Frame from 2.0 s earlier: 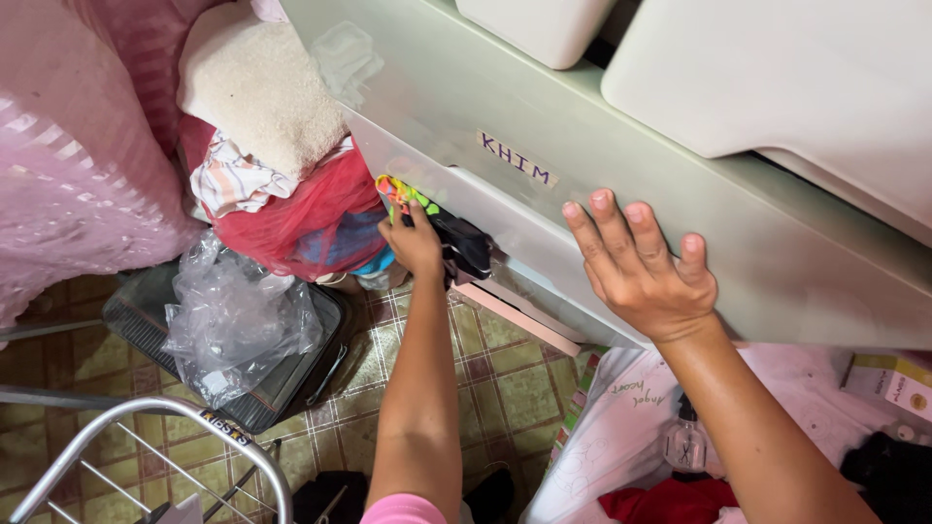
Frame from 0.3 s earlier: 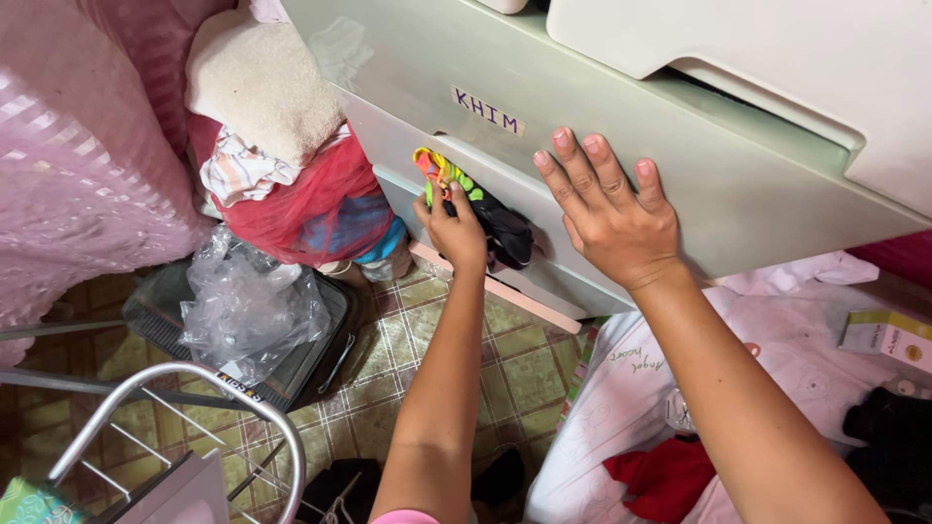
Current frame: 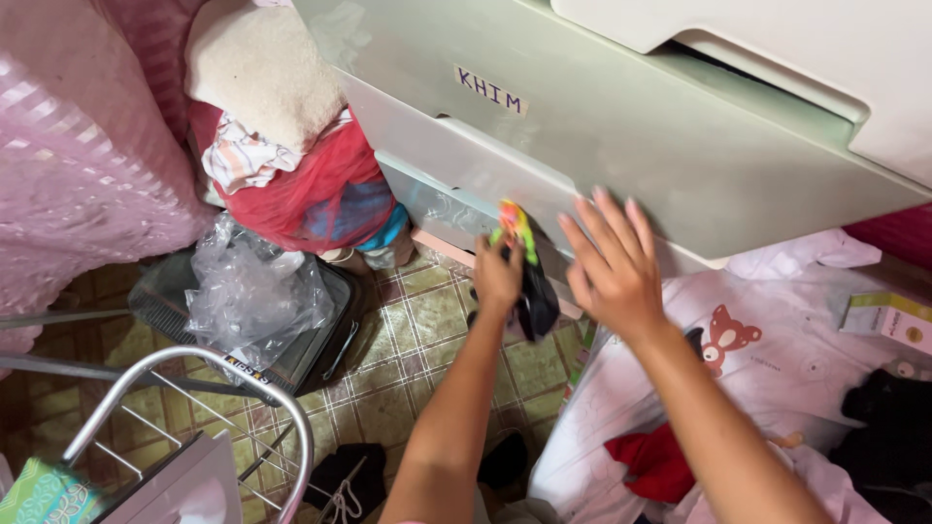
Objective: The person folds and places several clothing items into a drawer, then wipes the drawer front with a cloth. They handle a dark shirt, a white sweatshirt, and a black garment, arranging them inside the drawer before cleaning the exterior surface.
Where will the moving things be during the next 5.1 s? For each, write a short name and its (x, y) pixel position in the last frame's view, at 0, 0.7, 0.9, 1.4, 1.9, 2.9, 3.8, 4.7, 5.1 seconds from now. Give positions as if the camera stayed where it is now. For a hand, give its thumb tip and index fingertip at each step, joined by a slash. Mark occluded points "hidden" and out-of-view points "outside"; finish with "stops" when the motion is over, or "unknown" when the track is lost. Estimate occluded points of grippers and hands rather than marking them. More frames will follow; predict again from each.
black cloth with neon orange and green pattern: (523, 271) (575, 330) (608, 335) (738, 335) (696, 322) (707, 300) (685, 306) (691, 320) (630, 296)
left hand: (515, 243)/(500, 229) (570, 316)/(569, 310) (601, 325)/(600, 314) (668, 274)/(593, 205) (669, 251)/(692, 199) (659, 241)/(674, 194) (659, 249)/(677, 206) (676, 259)/(707, 214) (590, 314)/(585, 283)
right hand: (584, 256)/(568, 220) (565, 376)/(585, 312) (586, 359)/(638, 308) (718, 343)/(801, 318) (678, 321)/(724, 271) (683, 322)/(745, 273) (665, 313)/(728, 272) (673, 322)/(737, 288) (595, 314)/(651, 281)

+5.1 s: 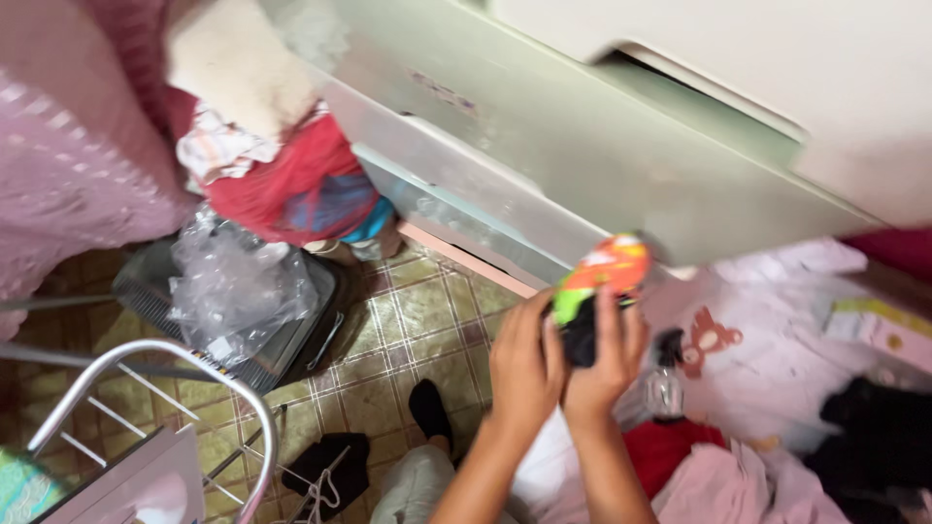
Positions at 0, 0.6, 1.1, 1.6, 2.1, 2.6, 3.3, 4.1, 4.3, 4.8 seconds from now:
black cloth with neon orange and green pattern: (593, 298) (327, 205) (293, 135) (306, 169) (288, 130) (306, 140) (379, 181) (349, 167) (379, 184) (455, 219)
left hand: (552, 316)/(548, 284) (365, 233)/(348, 204) (293, 125)/(267, 90) (318, 171)/(305, 137) (300, 129)/(275, 86) (328, 153)/(285, 116) (411, 201)/(377, 159) (365, 172)/(330, 151) (394, 186)/(360, 163) (467, 226)/(440, 198)
right hand: (560, 316)/(613, 284) (332, 286)/(305, 163) (377, 162)/(351, 154) (371, 154)/(353, 148) (376, 155)/(359, 150) (380, 159)/(363, 154) (405, 173)/(380, 164) (485, 299)/(466, 278) (501, 316)/(482, 295) (535, 355)/(520, 329)

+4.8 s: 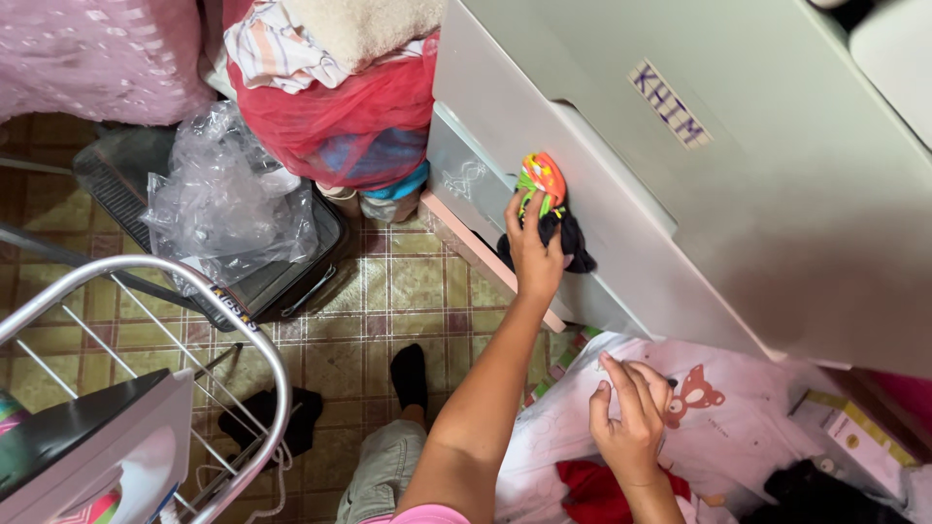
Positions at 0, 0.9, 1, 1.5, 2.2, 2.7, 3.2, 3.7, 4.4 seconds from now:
black cloth with neon orange and green pattern: (549, 215) (476, 117) (478, 123) (574, 212) (584, 228) (477, 126) (586, 236) (756, 436) (724, 476)
left hand: (557, 227)/(544, 190) (467, 112)/(440, 76) (470, 119)/(447, 85) (573, 222)/(561, 182) (578, 232)/(567, 192) (473, 125)/(448, 85) (588, 246)/(574, 206) (756, 456)/(741, 390) (633, 439)/(677, 409)
right hand: (607, 384)/(605, 355) (611, 280)/(617, 238) (612, 282)/(619, 240) (633, 348)/(647, 309) (636, 372)/(657, 335) (622, 336)/(639, 297) (634, 380)/(675, 342) (712, 470)/(788, 456) (650, 480)/(702, 451)

